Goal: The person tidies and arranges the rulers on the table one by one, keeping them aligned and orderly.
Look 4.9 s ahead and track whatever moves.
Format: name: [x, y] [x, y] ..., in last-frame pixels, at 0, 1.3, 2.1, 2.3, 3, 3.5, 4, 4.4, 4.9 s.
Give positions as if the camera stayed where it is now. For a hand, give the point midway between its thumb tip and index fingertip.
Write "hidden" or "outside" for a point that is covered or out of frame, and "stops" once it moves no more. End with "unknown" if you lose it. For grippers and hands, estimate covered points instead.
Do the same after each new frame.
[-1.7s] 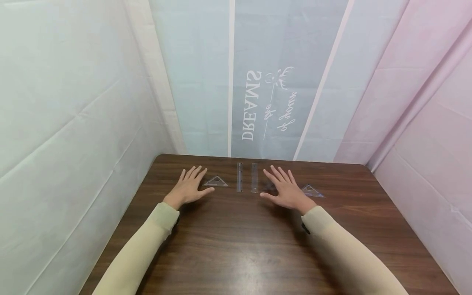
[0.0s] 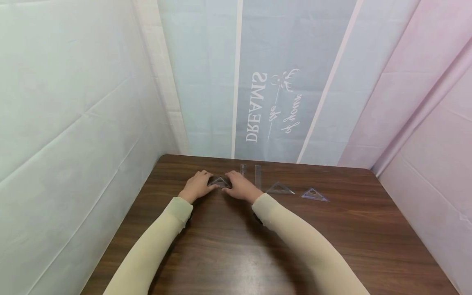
clear triangle ruler: [220, 183] [221, 184] [220, 183] [220, 184] [220, 187] [218, 195] [217, 205] [213, 212] [208, 220]
left hand: [218, 182] [218, 187] [218, 186] [218, 187] [218, 189] [217, 197] [213, 208] [208, 216] [202, 224]
right hand: [227, 183] [227, 191] [228, 190] [228, 191] [230, 191] [229, 199] [228, 211] [226, 219] [221, 228]

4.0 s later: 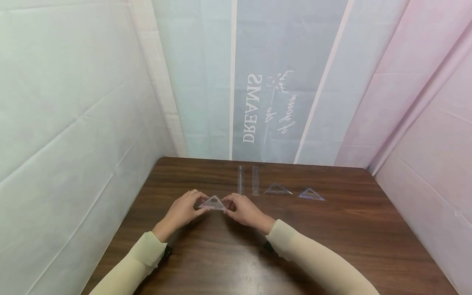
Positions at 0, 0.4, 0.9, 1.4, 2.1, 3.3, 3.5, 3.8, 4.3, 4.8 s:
clear triangle ruler: [214, 204] [210, 210] [205, 216] [200, 222] [197, 228] [197, 236] [198, 236] [194, 229] stops
left hand: [210, 207] [206, 214] [200, 222] [194, 229] [191, 236] [192, 240] [193, 236] [199, 228] [216, 212] [235, 197]
right hand: [225, 209] [223, 217] [218, 226] [215, 233] [211, 241] [211, 243] [211, 242] [214, 238] [231, 223] [255, 206]

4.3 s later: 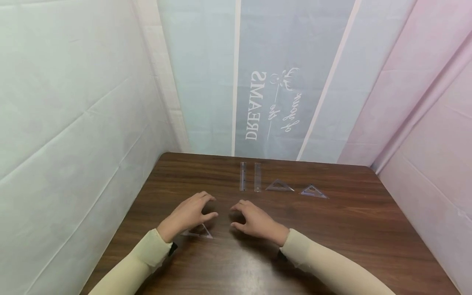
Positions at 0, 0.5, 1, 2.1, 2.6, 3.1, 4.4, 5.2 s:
left hand: [219, 210] [238, 195] [251, 184] [275, 188] [275, 188] [276, 190] [275, 192] [269, 189]
right hand: [234, 220] [257, 204] [278, 191] [287, 187] [287, 188] [287, 190] [288, 193] [280, 190]

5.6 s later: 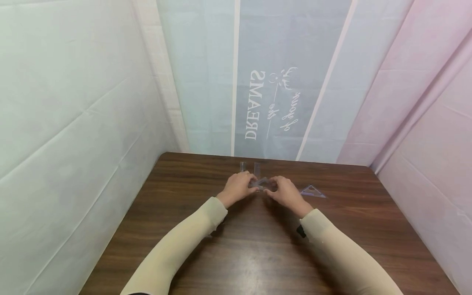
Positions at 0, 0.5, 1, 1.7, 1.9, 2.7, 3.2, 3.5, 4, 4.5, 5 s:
larger clear triangle ruler: [263, 184] [254, 188] [247, 192] [241, 200] [240, 201] [237, 209] [235, 216] [234, 223] [233, 230] stops
left hand: [261, 187] [251, 190] [242, 194] [235, 202] [234, 205] [230, 214] [229, 221] [227, 226] [226, 233] stops
right hand: [271, 188] [264, 193] [259, 197] [253, 204] [252, 207] [249, 216] [248, 223] [246, 228] [246, 235] stops

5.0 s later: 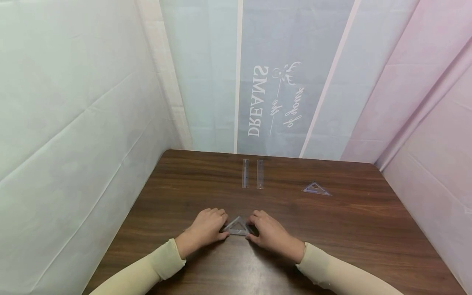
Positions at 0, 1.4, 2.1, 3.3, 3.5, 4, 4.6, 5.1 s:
larger clear triangle ruler: [237, 228] [239, 218] [246, 216] stops
left hand: [228, 232] [230, 223] [243, 209] [281, 189] [286, 188] [296, 188] [307, 192] [311, 191]
right hand: [250, 235] [251, 231] [261, 218] [302, 201] [310, 197] [321, 192] [327, 193] [326, 193]

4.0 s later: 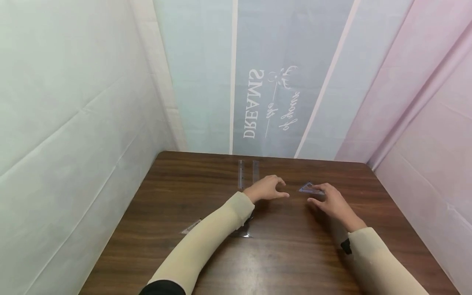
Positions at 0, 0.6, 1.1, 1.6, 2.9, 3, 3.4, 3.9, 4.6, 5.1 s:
bluish transparent triangle ruler: [310, 189] [310, 189] [309, 189] [307, 189] [304, 190] [303, 189] [300, 187] [294, 182] [283, 184] [276, 189]
left hand: [291, 192] [302, 195] [306, 194] [306, 195] [303, 193] [302, 192] [300, 191] [293, 183] [279, 184] [274, 191]
right hand: [315, 195] [321, 195] [320, 195] [319, 194] [315, 195] [315, 194] [312, 193] [306, 186] [293, 189] [288, 194]

